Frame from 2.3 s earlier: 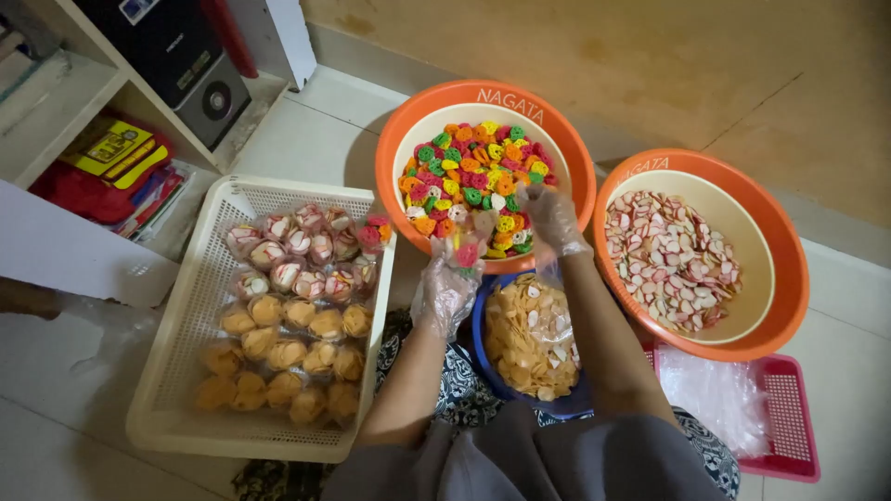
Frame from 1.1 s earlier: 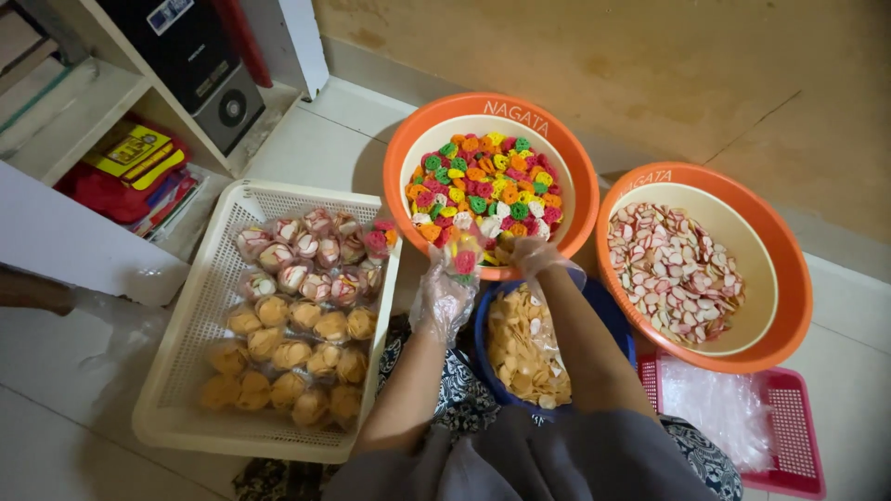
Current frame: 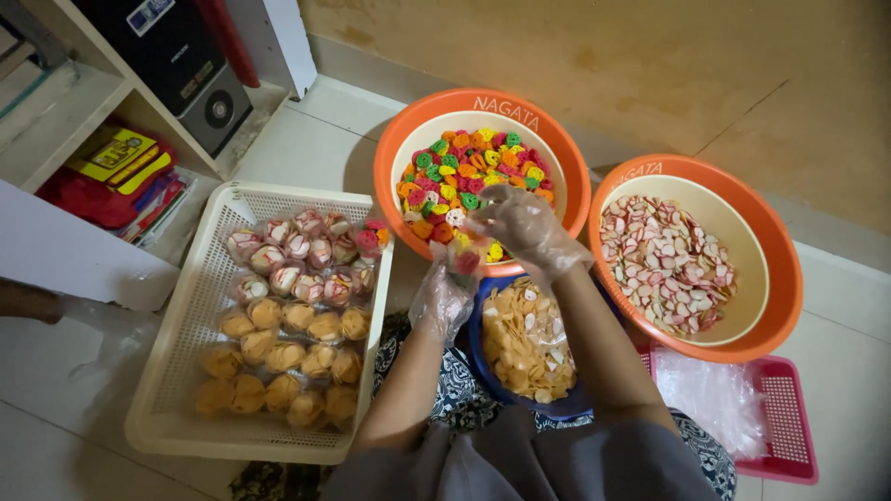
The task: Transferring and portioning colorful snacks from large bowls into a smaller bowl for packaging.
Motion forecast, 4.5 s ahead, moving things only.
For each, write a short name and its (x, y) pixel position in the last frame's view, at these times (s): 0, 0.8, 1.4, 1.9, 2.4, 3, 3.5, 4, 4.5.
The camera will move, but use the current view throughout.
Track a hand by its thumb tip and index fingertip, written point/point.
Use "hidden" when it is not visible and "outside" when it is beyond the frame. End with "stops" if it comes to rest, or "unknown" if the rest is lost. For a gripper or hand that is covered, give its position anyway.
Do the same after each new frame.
left hand: (444, 242)/(452, 244) (431, 244)/(435, 238) (432, 240)/(442, 238) (441, 242)/(451, 241) (437, 249)/(445, 247) (438, 250)/(447, 247) (445, 242)/(457, 241) (439, 259)/(452, 252) (436, 251)/(445, 244)
right hand: (477, 233)/(476, 220) (473, 261)/(477, 246) (492, 199)/(487, 191) (475, 239)/(476, 236) (520, 193)/(517, 186) (500, 246)/(508, 259) (499, 202)/(506, 191) (487, 233)/(493, 228) (486, 241)/(491, 247)

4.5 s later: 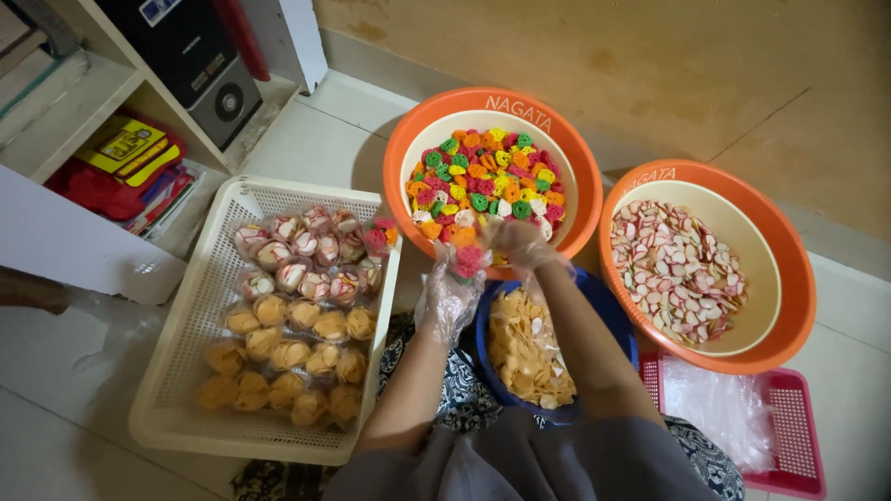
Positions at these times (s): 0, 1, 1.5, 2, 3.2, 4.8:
left hand: (440, 252)/(449, 245) (452, 254)/(460, 250) (463, 256)/(474, 257) (454, 251)/(464, 245) (443, 254)/(453, 244) (446, 251)/(458, 242)
right hand: (491, 244)/(496, 249) (507, 203)/(491, 205) (491, 250)/(489, 245) (492, 256)/(495, 250) (493, 272)/(503, 254) (497, 206)/(502, 201)

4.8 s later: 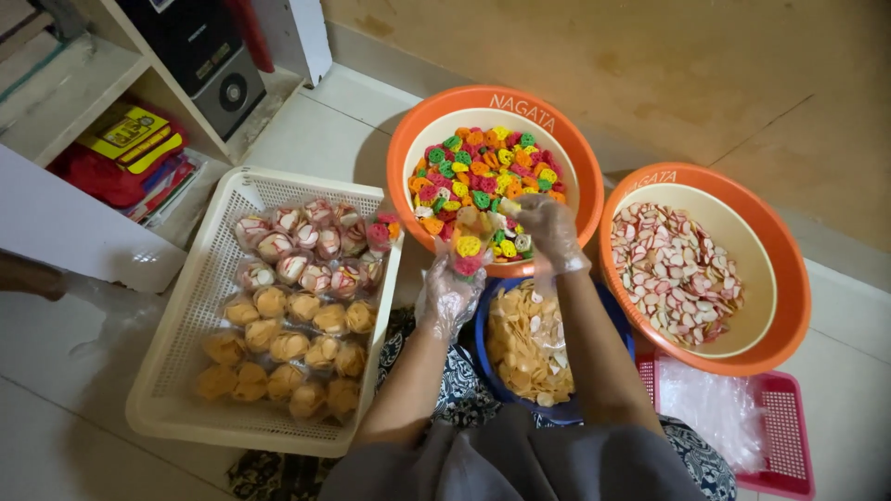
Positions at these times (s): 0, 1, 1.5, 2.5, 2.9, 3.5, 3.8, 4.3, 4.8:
right hand: (501, 209)/(506, 203) (521, 232)/(523, 239) (493, 264)/(496, 250) (493, 192)/(496, 197) (493, 258)/(501, 244) (509, 219)/(515, 220) (496, 228)/(500, 214) (525, 191)/(520, 195) (517, 255)/(521, 250)

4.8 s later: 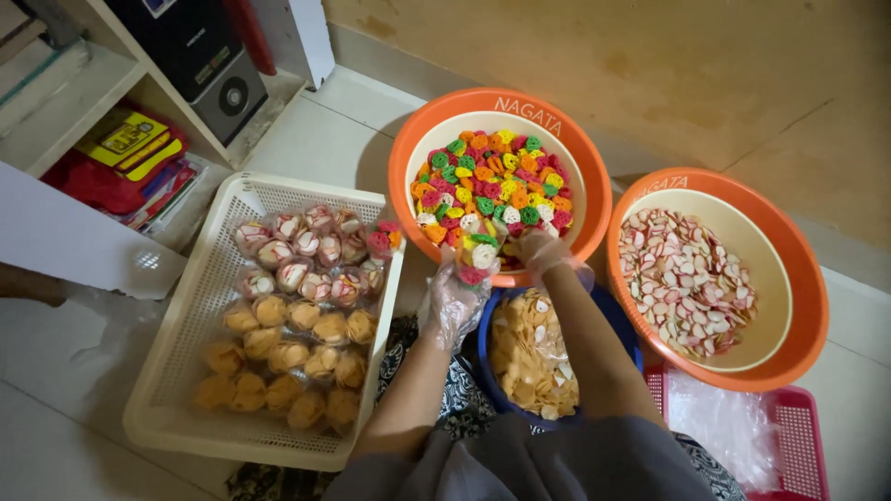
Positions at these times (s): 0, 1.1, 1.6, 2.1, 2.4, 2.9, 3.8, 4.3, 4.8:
clear bag of colorful crackers: (477, 256) (476, 262) (467, 280) (395, 271) (377, 264) (381, 264) (373, 284) (379, 277) (367, 287)
left hand: (453, 261)/(466, 251) (455, 256)/(465, 257) (450, 262)/(473, 270) (385, 270)/(377, 253) (363, 240)/(355, 245) (375, 268)/(374, 264) (362, 280)/(356, 281) (362, 276)/(356, 278) (352, 273)/(353, 276)
right hand: (520, 260)/(525, 255) (516, 236)/(516, 223) (478, 286)/(479, 277) (399, 277)/(401, 270) (373, 272)/(377, 264) (386, 280)/(387, 271) (371, 311)/(376, 299) (387, 294)/(385, 286) (379, 301)/(377, 284)

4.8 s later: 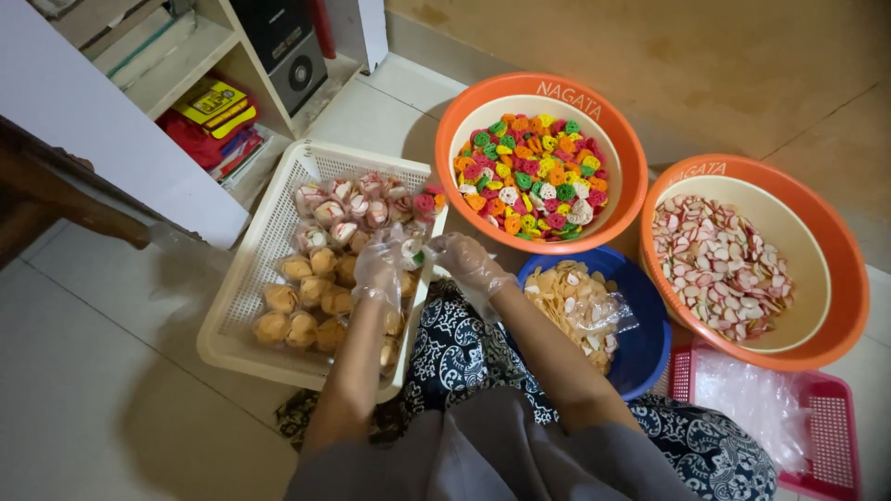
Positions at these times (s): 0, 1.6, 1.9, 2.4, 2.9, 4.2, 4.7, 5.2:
small clear plastic bag: (603, 310) (597, 314) (581, 319) (564, 292) (581, 290) (574, 279) (563, 278) (552, 276)
left hand: (395, 243)/(396, 246) (499, 304)/(515, 292) (546, 271)/(540, 285) (550, 301)/(542, 284) (522, 284)/(524, 280) (508, 269)/(516, 265) (541, 266)/(532, 263) (523, 291)/(511, 272)
right hand: (425, 260)/(423, 246) (597, 333)/(587, 313) (566, 312)/(590, 324) (552, 282)/(565, 277) (586, 289)/(592, 285) (577, 288)/(589, 289) (569, 288)/(585, 272) (558, 290)/(578, 258)

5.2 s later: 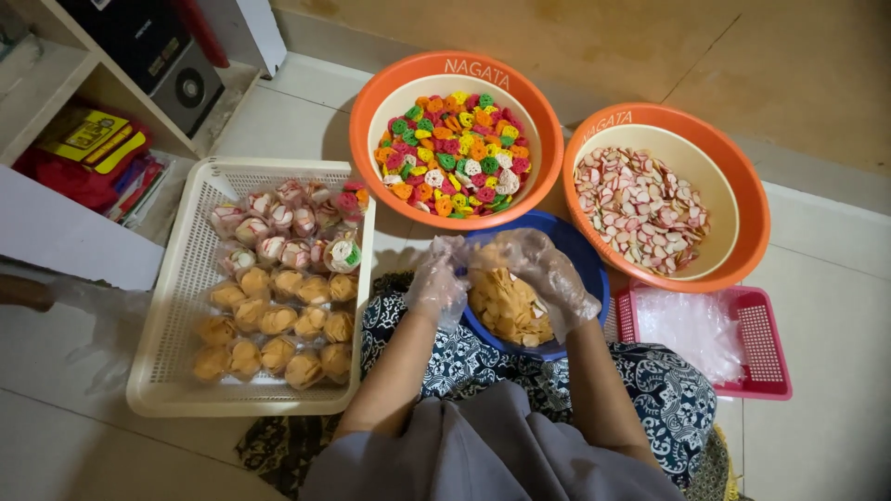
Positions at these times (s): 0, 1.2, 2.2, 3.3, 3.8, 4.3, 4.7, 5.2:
small clear plastic bag: (477, 256) (434, 204) (435, 206) (428, 201) (431, 196) (434, 193) (441, 185) (445, 183)
left hand: (467, 274)/(454, 257) (412, 192)/(423, 190) (407, 194)/(422, 202) (402, 199)/(420, 196) (397, 185)/(429, 177) (402, 172)/(429, 178) (411, 161)/(428, 183) (431, 179)/(433, 186)
right hand: (496, 267)/(510, 232) (471, 216)/(475, 196) (477, 190)/(474, 174) (470, 214)/(471, 217) (473, 163)/(472, 161) (472, 155)/(472, 149) (453, 224)/(453, 217) (485, 147)/(484, 144)

